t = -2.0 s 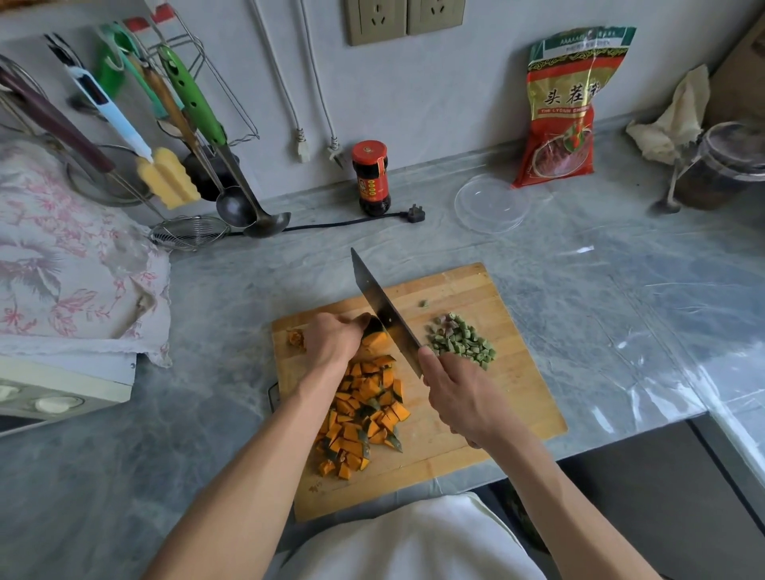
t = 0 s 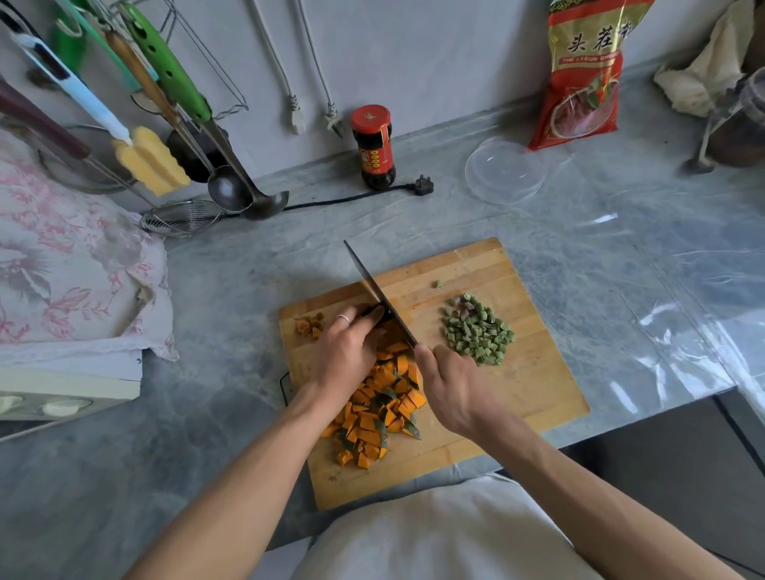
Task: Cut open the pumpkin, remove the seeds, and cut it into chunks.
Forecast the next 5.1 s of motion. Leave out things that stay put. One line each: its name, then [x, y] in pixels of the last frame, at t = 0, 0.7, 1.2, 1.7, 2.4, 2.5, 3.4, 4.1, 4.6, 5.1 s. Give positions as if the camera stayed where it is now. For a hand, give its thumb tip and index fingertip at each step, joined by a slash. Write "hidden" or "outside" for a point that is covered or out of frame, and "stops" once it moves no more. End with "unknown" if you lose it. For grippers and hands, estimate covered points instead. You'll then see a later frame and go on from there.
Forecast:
steel cleaver with wooden handle: [384, 300] [385, 302] [385, 304] [380, 301] [393, 293] [391, 290] [409, 281] [386, 288] [380, 300] [379, 311]
pumpkin piece with dark green skin: [377, 319] [381, 322] [381, 321] [384, 331] [368, 317] [366, 315] [370, 321] [362, 313] [364, 322] [362, 331]
left hand: [373, 331]/[378, 309] [381, 323]/[376, 313] [383, 322]/[380, 314] [378, 338]/[380, 338] [342, 304]/[342, 298] [338, 303]/[341, 298] [378, 327]/[374, 306] [372, 320]/[357, 301] [377, 321]/[362, 316] [375, 335]/[367, 325]
right hand: [420, 343]/[424, 370] [423, 344]/[441, 387] [421, 340]/[437, 385] [416, 334]/[422, 366] [432, 316]/[437, 360] [429, 316]/[436, 359] [434, 329]/[452, 357] [418, 333]/[438, 364] [416, 340]/[429, 377] [412, 348]/[429, 384]

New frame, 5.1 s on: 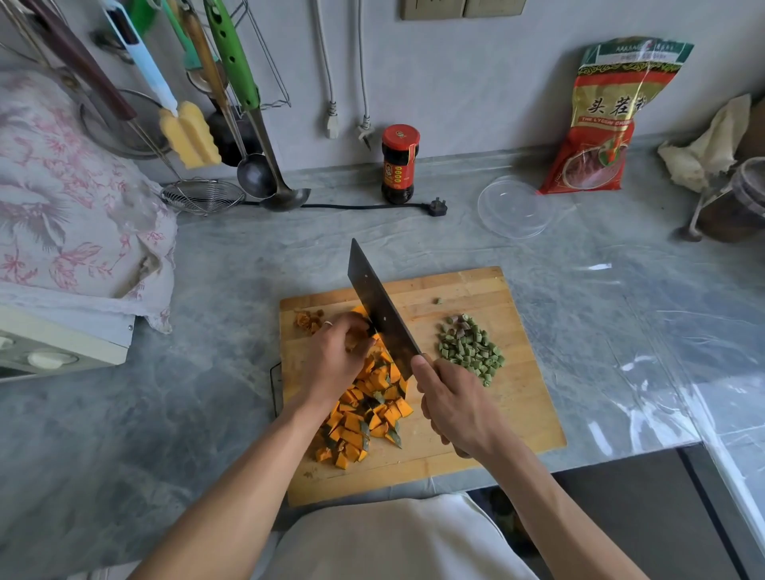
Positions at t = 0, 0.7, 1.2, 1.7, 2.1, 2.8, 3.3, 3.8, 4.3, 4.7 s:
steel cleaver with wooden handle: [386, 313] [373, 308] [363, 301] [367, 304] [372, 309] [392, 293] [412, 293] [416, 292] [427, 295] [422, 297]
pumpkin piece with dark green skin: [362, 332] [363, 334] [360, 331] [358, 332] [357, 334] [355, 334] [364, 331] [368, 323] [367, 313] [368, 311]
left hand: [374, 339]/[367, 328] [370, 334]/[371, 327] [370, 333]/[369, 328] [366, 333]/[360, 324] [367, 336]/[361, 328] [360, 340]/[361, 330] [367, 358]/[367, 351] [368, 334]/[372, 308] [364, 326]/[362, 298] [376, 339]/[383, 328]
right hand: [414, 353]/[423, 392] [404, 349]/[404, 375] [385, 339]/[395, 371] [394, 339]/[400, 371] [395, 336]/[405, 375] [425, 325]/[423, 364] [443, 327]/[434, 365] [445, 331]/[438, 370] [452, 332]/[453, 374] [445, 335]/[443, 375]

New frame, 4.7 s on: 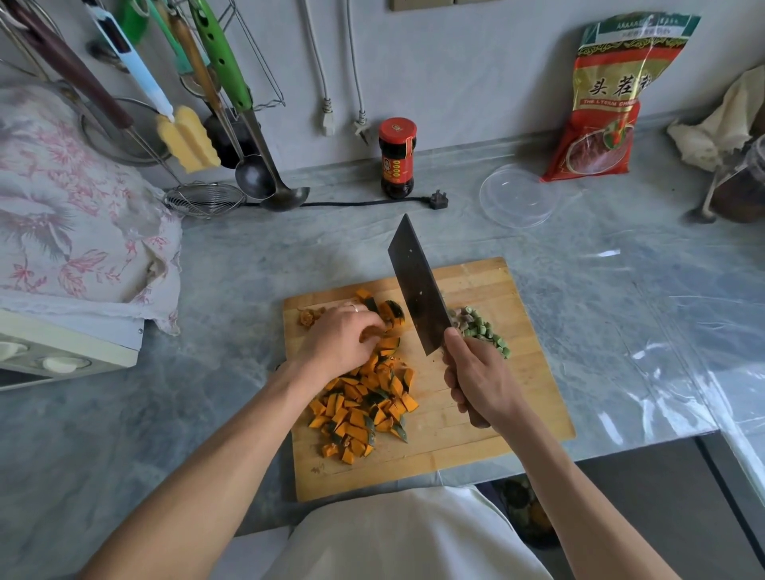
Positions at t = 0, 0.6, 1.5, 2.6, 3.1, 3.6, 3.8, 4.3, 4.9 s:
pumpkin piece with dark green skin: [371, 305] [371, 305] [371, 309] [377, 320] [377, 320] [377, 320] [379, 315] [378, 316] [374, 309]
left hand: [379, 335]/[385, 323] [400, 352]/[403, 339] [375, 315]/[374, 295] [358, 342]/[352, 313] [358, 336]/[357, 309] [383, 328]/[367, 307] [380, 324]/[369, 299] [379, 333]/[374, 303] [382, 321]/[376, 302]

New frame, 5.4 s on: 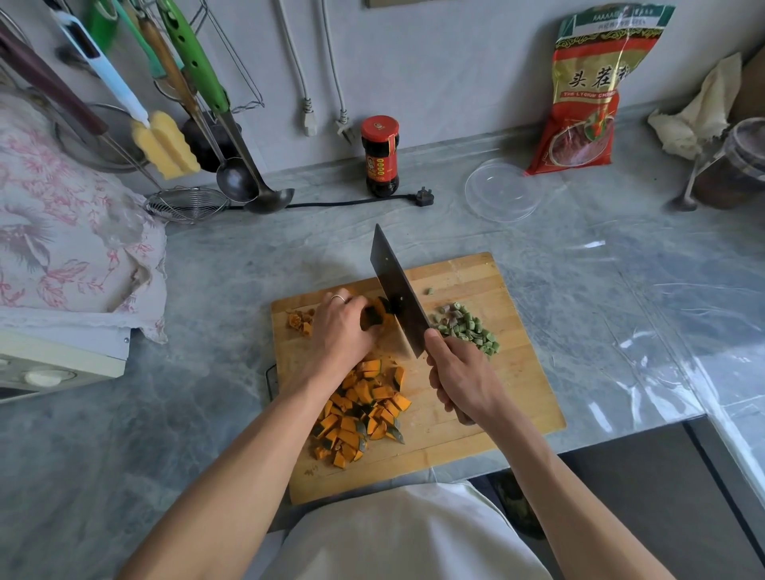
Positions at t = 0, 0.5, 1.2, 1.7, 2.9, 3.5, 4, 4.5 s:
steel cleaver with wooden handle: [402, 295] [402, 296] [408, 294] [422, 292] [410, 286] [411, 290] [406, 285] [397, 287]
pumpkin piece with dark green skin: [372, 315] [373, 315] [374, 312] [382, 317] [397, 307] [394, 307] stops
left hand: [380, 324]/[367, 306] [357, 334]/[348, 305] [369, 308]/[381, 288] [378, 308]/[390, 297] [399, 295]/[398, 306] [387, 308]/[396, 306] [392, 302]/[393, 305] [391, 306]/[399, 321]
right hand: [427, 329]/[429, 367] [430, 329]/[429, 367] [435, 330]/[430, 368] [447, 329]/[440, 367] [441, 331]/[446, 366] [430, 331]/[435, 372] [431, 334]/[438, 375] [419, 337]/[424, 362]

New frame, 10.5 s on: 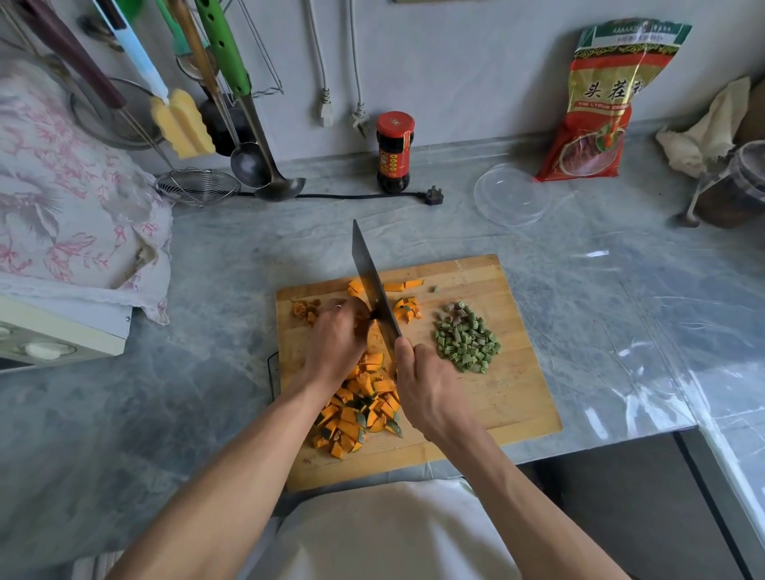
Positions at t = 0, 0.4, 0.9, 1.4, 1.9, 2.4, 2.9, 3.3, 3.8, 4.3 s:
steel cleaver with wooden handle: [375, 289] [372, 282] [389, 286] [380, 285] [379, 287] [388, 283] [363, 288] [341, 291] [333, 289] [335, 284]
pumpkin piece with dark green skin: [368, 321] [368, 326] [369, 327] [370, 330] [369, 331] [349, 330] [343, 324] stops
left hand: [370, 316]/[368, 315] [371, 318]/[371, 317] [367, 321]/[374, 320] [373, 319]/[379, 325] [376, 319]/[381, 320] [335, 331]/[363, 316] [350, 331]/[343, 317] [343, 319]/[343, 317] [339, 328]/[344, 321] [331, 315]/[343, 316]
right hand: [403, 353]/[405, 344] [392, 326]/[384, 347] [408, 343]/[399, 350] [392, 333]/[396, 361] [407, 351]/[401, 345] [406, 328]/[398, 366] [391, 333]/[388, 360] [375, 326]/[383, 361] [362, 326]/[370, 358] [366, 323]/[374, 354]

